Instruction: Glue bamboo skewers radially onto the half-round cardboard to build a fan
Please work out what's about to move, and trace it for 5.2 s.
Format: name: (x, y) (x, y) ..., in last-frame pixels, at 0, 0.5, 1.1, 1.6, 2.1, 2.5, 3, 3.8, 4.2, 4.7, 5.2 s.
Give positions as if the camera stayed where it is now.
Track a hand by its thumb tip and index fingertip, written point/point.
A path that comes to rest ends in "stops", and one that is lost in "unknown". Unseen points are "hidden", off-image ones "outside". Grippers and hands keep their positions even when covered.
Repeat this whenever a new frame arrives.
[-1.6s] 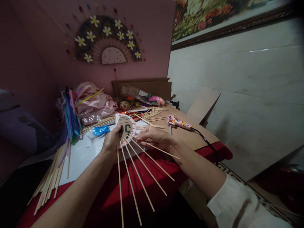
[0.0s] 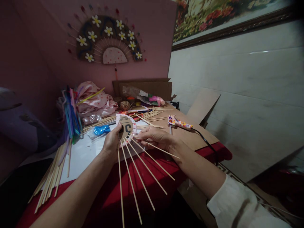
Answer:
half-round cardboard fan with bamboo skewers: (127, 130) (128, 129) (128, 129) (120, 125) (123, 125) (125, 127) stops
left hand: (125, 124)/(132, 124) (126, 123)/(134, 123) (125, 124)/(134, 123) (116, 121)/(123, 119) (119, 121)/(126, 120) (122, 122)/(130, 122) (123, 122)/(130, 122) (130, 129)/(131, 126) (131, 131)/(131, 126) stops
right hand: (135, 138)/(138, 140) (136, 138)/(137, 139) (136, 138)/(138, 140) (143, 119)/(141, 132) (137, 127)/(136, 141) (135, 131)/(138, 143) (134, 136)/(140, 140) (136, 136)/(141, 139) (136, 136)/(140, 137) stops

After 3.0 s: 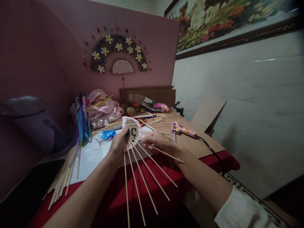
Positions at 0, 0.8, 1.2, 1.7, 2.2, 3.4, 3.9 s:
left hand: (129, 128)/(136, 128) (136, 134)/(137, 131) (137, 136)/(137, 131) (136, 136)/(137, 132) (136, 136)/(138, 133) (136, 140)/(136, 133) (136, 140)/(137, 133)

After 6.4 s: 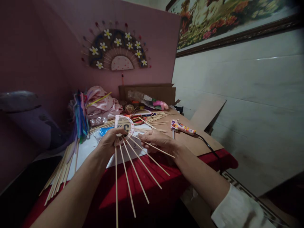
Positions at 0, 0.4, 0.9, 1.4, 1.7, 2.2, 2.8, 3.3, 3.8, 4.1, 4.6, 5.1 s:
half-round cardboard fan with bamboo skewers: (124, 128) (125, 127) (126, 127) (127, 127) (128, 127) (131, 129) (131, 131) (132, 131) (133, 131) stops
left hand: (127, 134)/(126, 129) (127, 134)/(126, 129) (128, 135)/(127, 130) (128, 134)/(129, 130) (130, 134)/(131, 130) (133, 137)/(135, 130) (134, 139)/(136, 133) (134, 138)/(136, 133) (134, 130)/(135, 131) (135, 128)/(137, 131) stops
right hand: (139, 136)/(143, 145) (139, 133)/(142, 144) (139, 131)/(142, 141) (140, 130)/(142, 141) (142, 125)/(144, 135) (141, 128)/(138, 134) (139, 132)/(138, 138) (142, 127)/(145, 133) (139, 135)/(142, 138) (141, 137)/(142, 139) stops

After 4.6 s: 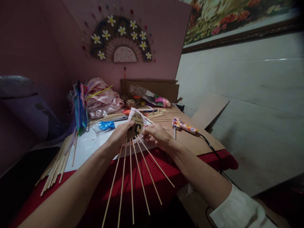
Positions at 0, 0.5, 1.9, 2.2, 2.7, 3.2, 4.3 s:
half-round cardboard fan with bamboo skewers: (135, 126) (135, 126) (145, 117) (152, 111) (143, 117) (143, 127) (142, 127)
left hand: (136, 122)/(139, 126) (136, 122)/(139, 126) (132, 121)/(134, 125) (139, 126)/(139, 122) (136, 123)/(137, 125) (134, 129)/(134, 130) (137, 125)/(136, 129)
right hand: (143, 133)/(144, 136) (141, 133)/(144, 135) (151, 120)/(153, 121) (149, 122)/(150, 119) (144, 122)/(142, 120) (143, 127)/(141, 130) (139, 129)/(138, 128)

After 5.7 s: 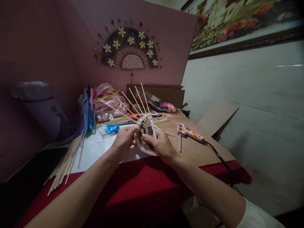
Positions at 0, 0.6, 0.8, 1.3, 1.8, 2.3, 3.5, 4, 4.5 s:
half-round cardboard fan with bamboo skewers: (146, 132) (147, 132) (147, 132) (146, 132) (146, 133) (146, 132) (150, 138) stops
left hand: (141, 129)/(140, 133) (142, 127)/(142, 131) (142, 126)/(143, 131) (141, 129)/(140, 133) (141, 128)/(141, 130) (141, 129)/(141, 132) (147, 131)/(146, 137) (148, 133)/(146, 139) (145, 132)/(146, 137)
right hand: (142, 136)/(142, 134) (144, 135)/(142, 134) (144, 134)/(143, 133) (143, 136)/(142, 134) (142, 137)/(141, 135) (142, 136)/(142, 134) (147, 131)/(147, 131) (147, 132)/(147, 131) (149, 130)/(150, 133)

